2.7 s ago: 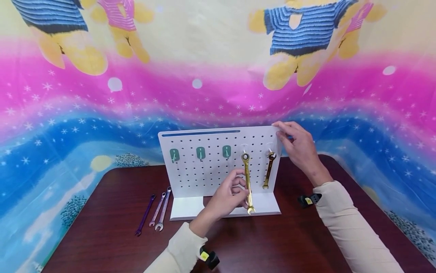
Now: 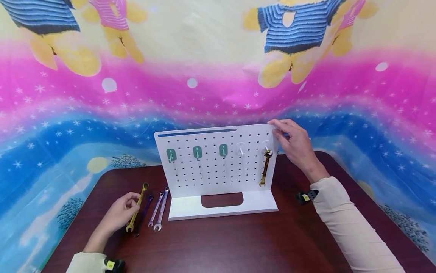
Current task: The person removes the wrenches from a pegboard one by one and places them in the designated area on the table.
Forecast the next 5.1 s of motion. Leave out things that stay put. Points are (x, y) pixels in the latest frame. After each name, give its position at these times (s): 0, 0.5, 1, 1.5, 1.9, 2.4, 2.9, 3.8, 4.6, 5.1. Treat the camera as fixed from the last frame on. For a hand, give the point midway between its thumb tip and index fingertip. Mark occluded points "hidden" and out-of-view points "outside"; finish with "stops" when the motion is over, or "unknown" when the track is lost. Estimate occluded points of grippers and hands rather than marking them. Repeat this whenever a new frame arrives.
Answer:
gold combination wrench: (265, 168) (265, 168) (265, 168) (265, 168) (265, 168) (265, 168) (265, 168) (269, 169) (271, 176) (272, 179)
left hand: (142, 203) (143, 207) (145, 208) (144, 207) (161, 203) (201, 201) (241, 190) (272, 175) (274, 183) (276, 183)

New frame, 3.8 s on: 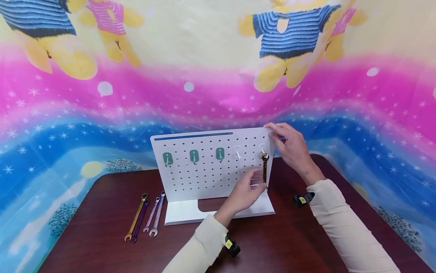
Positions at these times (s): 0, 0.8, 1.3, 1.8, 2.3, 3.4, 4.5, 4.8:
gold combination wrench: (265, 171) (267, 179) (268, 181) (270, 183) (272, 183) (261, 187) (182, 213) (160, 217)
left hand: (268, 178) (270, 186) (272, 186) (276, 186) (278, 185) (266, 188) (189, 211) (166, 213)

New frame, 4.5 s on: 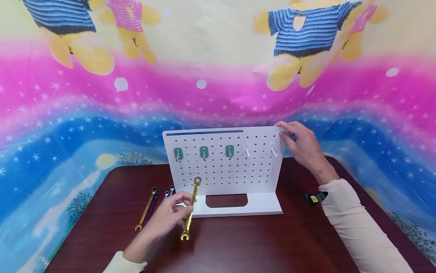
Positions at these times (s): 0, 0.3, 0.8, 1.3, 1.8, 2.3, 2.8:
gold combination wrench: (191, 209) (170, 211) (146, 205) (137, 209) stops
left hand: (198, 206) (175, 207) (151, 201) (142, 207) (141, 208) (141, 207) (141, 204)

